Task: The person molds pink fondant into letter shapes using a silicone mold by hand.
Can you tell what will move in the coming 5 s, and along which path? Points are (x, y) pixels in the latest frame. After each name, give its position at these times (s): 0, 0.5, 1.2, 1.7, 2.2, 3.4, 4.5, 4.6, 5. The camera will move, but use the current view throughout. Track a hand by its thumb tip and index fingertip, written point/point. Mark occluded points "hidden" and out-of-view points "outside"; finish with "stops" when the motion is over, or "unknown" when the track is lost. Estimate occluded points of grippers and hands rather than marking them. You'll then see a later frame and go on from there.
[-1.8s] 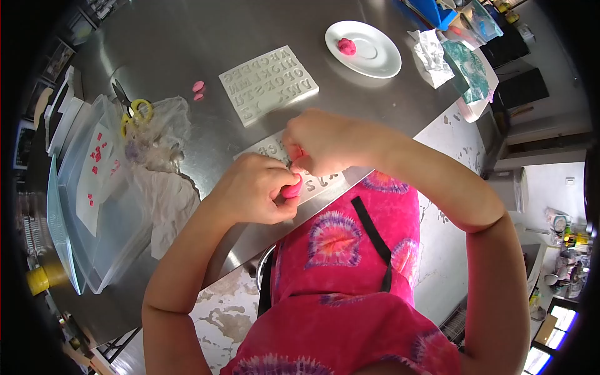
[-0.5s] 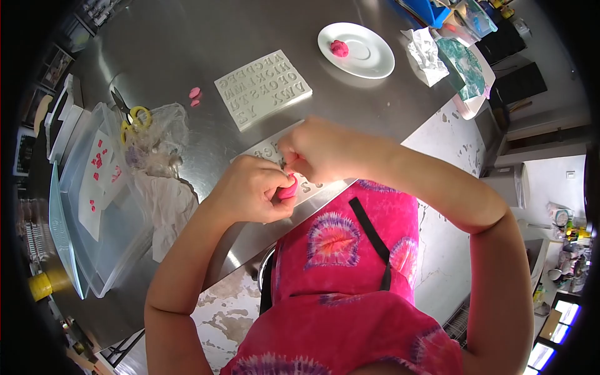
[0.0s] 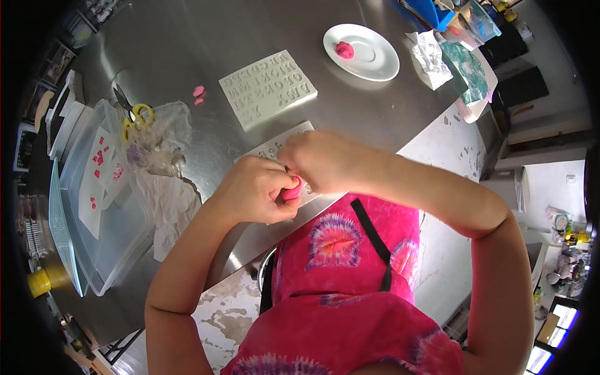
hand-kneaded piece of pink fondant: (292, 190) (292, 190) (292, 191) (292, 191) (291, 191) (289, 190) (273, 151) (273, 153) (276, 161)
left hand: (292, 197)/(289, 189) (293, 201)/(293, 191) (294, 199)/(288, 190) (294, 201)/(285, 191) (294, 199)/(283, 192) (298, 198)/(292, 189) (271, 148)/(277, 144) (277, 154)/(279, 151) (280, 182)/(282, 165)

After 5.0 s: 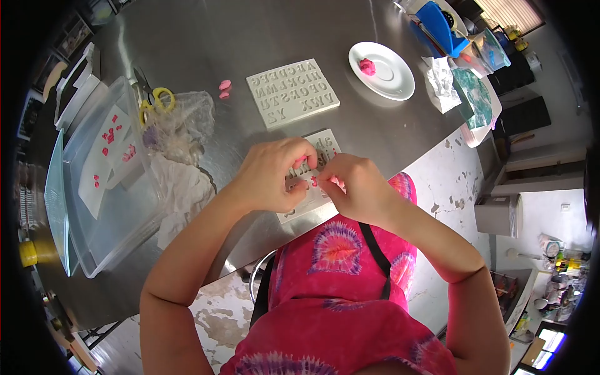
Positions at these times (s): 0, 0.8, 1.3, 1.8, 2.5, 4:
right hand: (326, 186)/(328, 183) (321, 183)/(326, 178) (324, 181)/(325, 178) (322, 184)/(324, 182) (323, 180)/(322, 179) (321, 171)/(323, 170)

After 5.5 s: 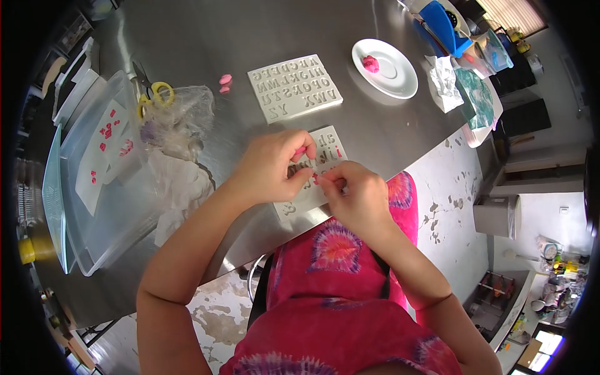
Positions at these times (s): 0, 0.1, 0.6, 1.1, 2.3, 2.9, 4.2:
right hand: (326, 182)/(333, 183) (326, 181)/(333, 183) (324, 172)/(330, 171) (323, 182)/(330, 186) (330, 210)/(320, 184) (328, 213)/(318, 183) (332, 173)/(334, 170)

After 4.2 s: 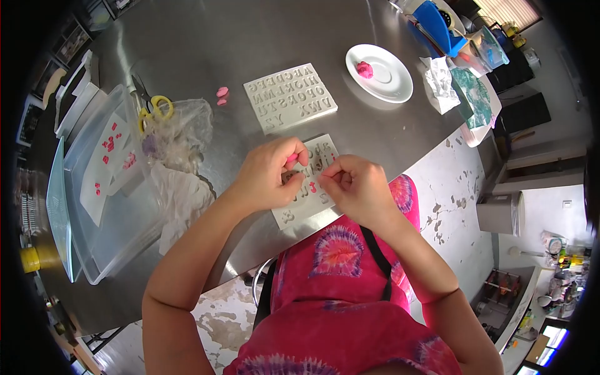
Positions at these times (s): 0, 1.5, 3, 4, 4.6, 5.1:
hand-kneaded piece of pink fondant: (291, 159) (288, 143) (264, 110) (268, 116) (262, 118) (263, 115)
left hand: (296, 177)/(296, 163) (286, 146)/(305, 137) (281, 135)/(258, 102) (270, 126)/(265, 102) (262, 121)/(243, 99) (266, 126)/(248, 101)
right hand: (328, 180)/(330, 177) (310, 184)/(319, 183) (263, 114)/(271, 129) (262, 111)/(270, 113) (260, 113)/(256, 119) (268, 99)/(248, 124)

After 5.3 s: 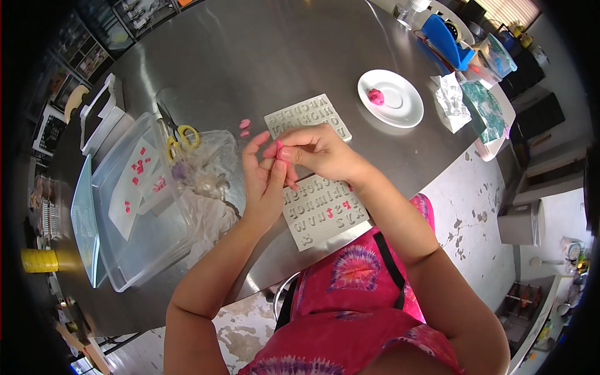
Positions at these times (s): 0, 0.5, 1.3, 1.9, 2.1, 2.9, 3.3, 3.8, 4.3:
hand-kneaded piece of pink fondant: (280, 151) (285, 142) (297, 138) (285, 157) (284, 158) (279, 161) (277, 166) (280, 163) (285, 177)
left hand: (280, 160)/(266, 136) (303, 171)/(283, 137) (292, 165)/(274, 130) (288, 165)/(288, 142) (286, 163)/(290, 142) (278, 159)/(279, 154) (267, 160)/(276, 160) (270, 157)/(273, 156) (275, 158)/(278, 148)
right hand: (280, 156)/(270, 160) (282, 154)/(286, 150) (291, 135)/(288, 137) (284, 164)/(287, 155) (283, 163)/(285, 155) (281, 168)/(282, 169) (282, 181)/(276, 170) (281, 165)/(275, 162) (285, 166)/(279, 158)

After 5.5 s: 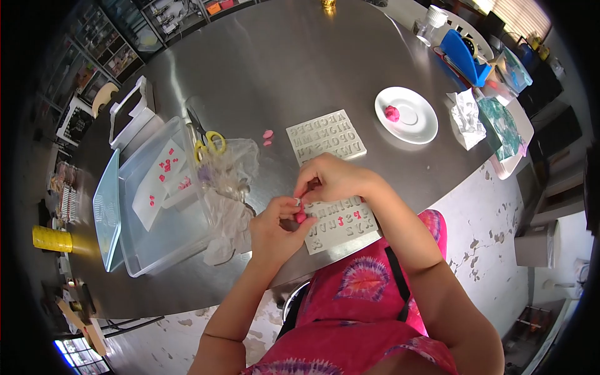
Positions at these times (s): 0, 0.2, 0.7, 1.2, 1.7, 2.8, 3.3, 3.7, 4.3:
left hand: (316, 219)/(296, 203) (315, 222)/(296, 206) (314, 220)/(293, 200) (308, 216)/(294, 202) (306, 215)/(295, 208) (303, 214)/(294, 215) (304, 217)/(296, 216) (303, 215)/(294, 210) (299, 213)/(293, 207)

